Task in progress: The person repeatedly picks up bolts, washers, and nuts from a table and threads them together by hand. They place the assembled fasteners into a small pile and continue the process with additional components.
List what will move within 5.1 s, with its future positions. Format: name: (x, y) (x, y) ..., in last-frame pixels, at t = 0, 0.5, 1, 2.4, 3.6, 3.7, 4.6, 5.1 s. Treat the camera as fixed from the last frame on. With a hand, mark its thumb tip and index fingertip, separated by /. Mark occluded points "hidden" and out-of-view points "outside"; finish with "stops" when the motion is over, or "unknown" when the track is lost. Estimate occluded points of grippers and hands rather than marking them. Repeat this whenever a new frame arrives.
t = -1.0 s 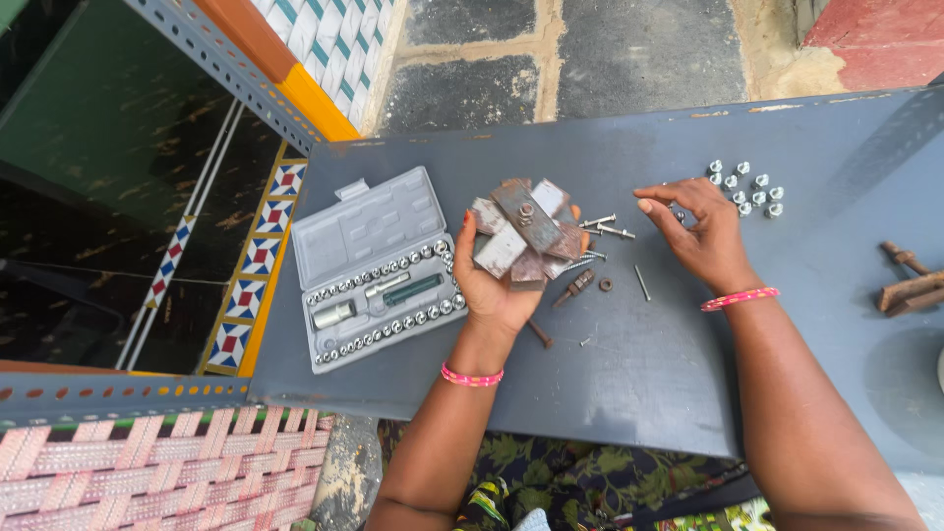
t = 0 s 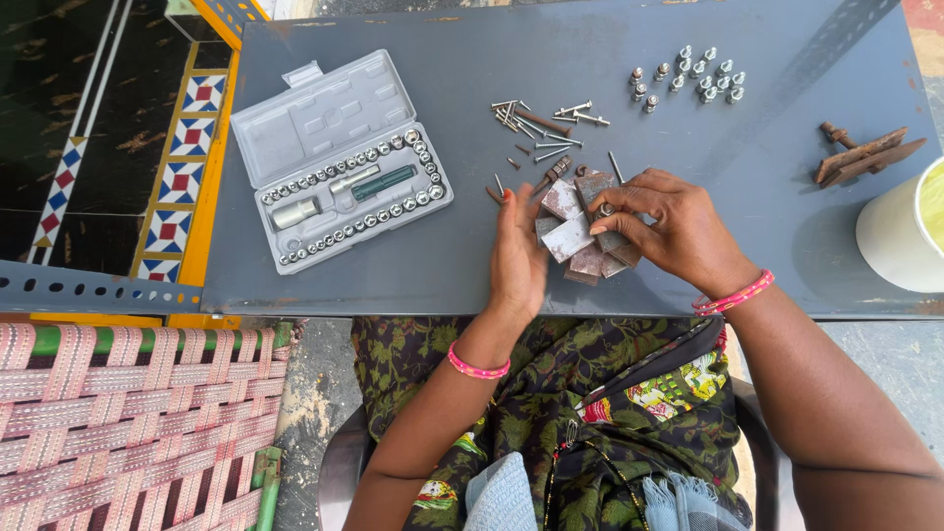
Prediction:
bolted stack of rusty metal plates: (592, 229) (597, 221) (595, 212) stops
left hand: (502, 190)/(539, 175) (608, 258)/(580, 183) (613, 256)/(577, 166) (612, 257)/(572, 165) stops
right hand: (604, 225)/(598, 214) (608, 221)/(604, 207) (594, 231)/(608, 194) (588, 221)/(607, 186) (611, 218)/(609, 191) (604, 225)/(611, 180) (596, 225)/(588, 202) (606, 231)/(595, 183)

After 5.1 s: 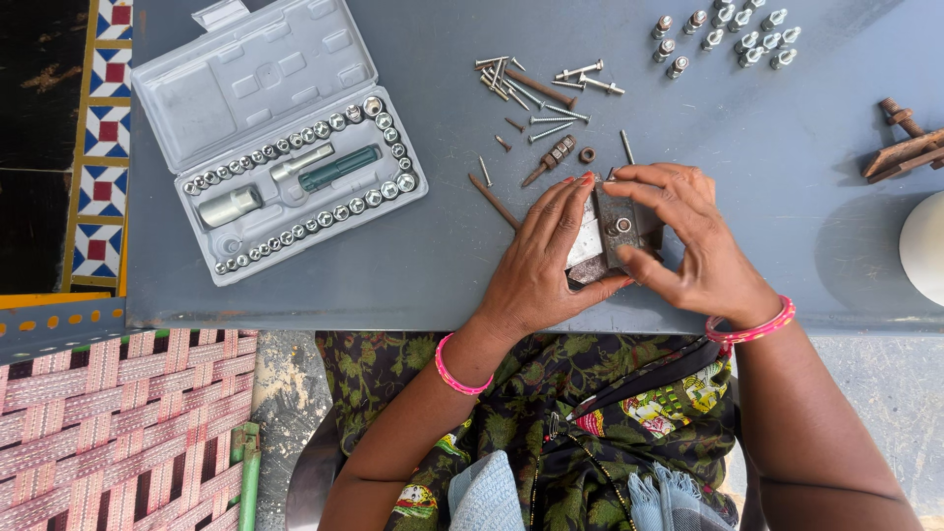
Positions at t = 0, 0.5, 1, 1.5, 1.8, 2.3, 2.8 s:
right hand: (626, 261)/(618, 203) (602, 248)/(629, 205) (624, 254)/(610, 216) (624, 266)/(626, 204) (620, 240)/(618, 211) (614, 249)/(600, 215) (631, 255)/(612, 219)

